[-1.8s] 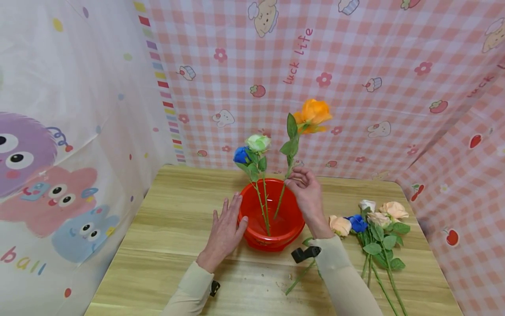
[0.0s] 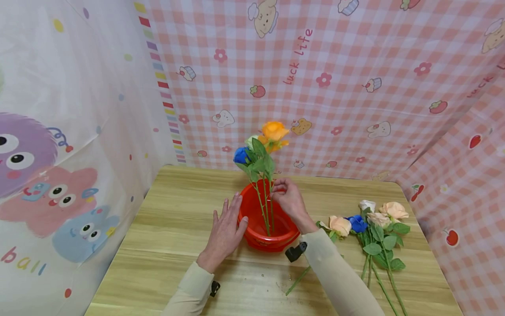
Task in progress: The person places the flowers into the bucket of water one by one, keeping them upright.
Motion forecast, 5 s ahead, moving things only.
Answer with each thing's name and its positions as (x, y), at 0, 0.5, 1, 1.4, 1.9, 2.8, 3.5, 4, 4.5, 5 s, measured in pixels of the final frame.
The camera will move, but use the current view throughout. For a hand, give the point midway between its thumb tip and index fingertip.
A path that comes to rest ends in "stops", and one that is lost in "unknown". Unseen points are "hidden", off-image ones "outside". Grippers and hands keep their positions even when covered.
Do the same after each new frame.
orange rose: (274, 134) (270, 139) (273, 142) (278, 147) stops
right hand: (270, 189) (269, 192) (270, 191) (277, 186) (300, 184) (345, 195) (374, 212) (385, 227) (387, 242) (385, 255)

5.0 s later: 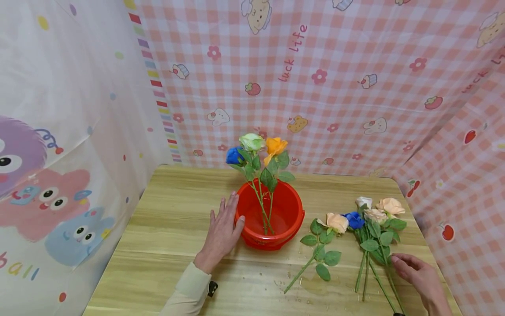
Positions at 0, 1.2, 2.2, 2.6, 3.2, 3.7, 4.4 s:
pale peach rose: (376, 215) (375, 216) (382, 203) (387, 191) (392, 176) (396, 163) (375, 143)
right hand: (382, 251) (375, 260) (384, 247) (381, 239) (377, 224) (370, 212) (349, 199)

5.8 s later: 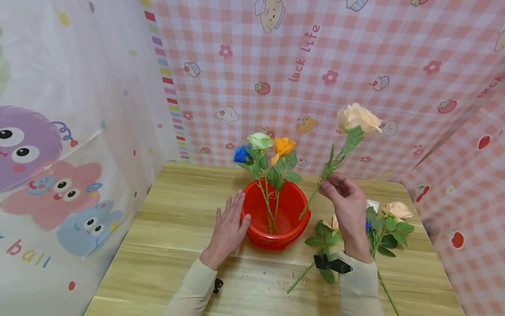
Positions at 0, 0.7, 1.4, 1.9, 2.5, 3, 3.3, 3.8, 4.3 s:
pale peach rose: (360, 119) (336, 122) (309, 126) (293, 134) (279, 144) (271, 148) (269, 152) stops
right hand: (319, 179) (303, 177) (286, 177) (279, 183) (272, 190) (269, 194) (269, 196) (273, 193) (299, 192)

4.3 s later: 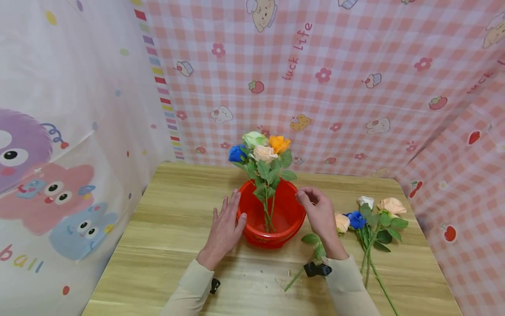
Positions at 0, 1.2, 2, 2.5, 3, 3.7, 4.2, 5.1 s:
peach rose with a loose petal: (342, 222) (342, 222) (342, 222) (337, 221) (338, 219) (355, 201) (364, 186) (373, 147)
right hand: (295, 190) (334, 224) (328, 238) (324, 237) (323, 234) (334, 221) (341, 208) (344, 177)

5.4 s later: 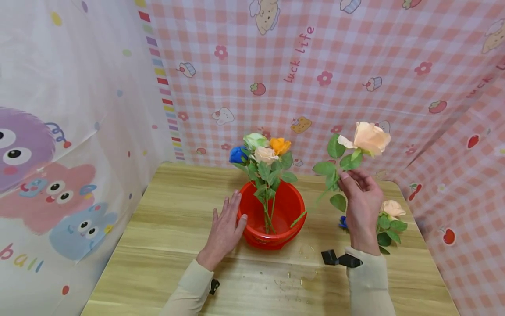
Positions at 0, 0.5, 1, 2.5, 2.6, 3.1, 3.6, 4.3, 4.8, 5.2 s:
peach rose with a loose petal: (371, 139) (348, 128) (326, 128) (281, 147) (281, 148) (281, 155) (287, 157) (291, 159) stops
right hand: (339, 170) (321, 161) (305, 160) (278, 175) (278, 175) (276, 180) (277, 180) (299, 182) (323, 185) (341, 191)

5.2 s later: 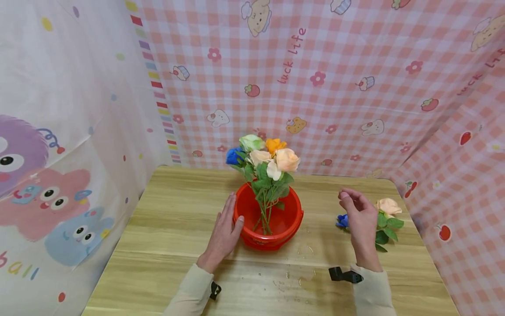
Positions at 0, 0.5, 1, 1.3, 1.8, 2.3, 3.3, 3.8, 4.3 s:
peach rose: (388, 207) (388, 207) (388, 207) (388, 207) (388, 207) (388, 207) (387, 207) (395, 205) (405, 190)
right hand: (337, 190) (360, 202) (376, 213) (376, 223) (370, 232) (364, 237) (361, 238) (365, 236) (373, 228)

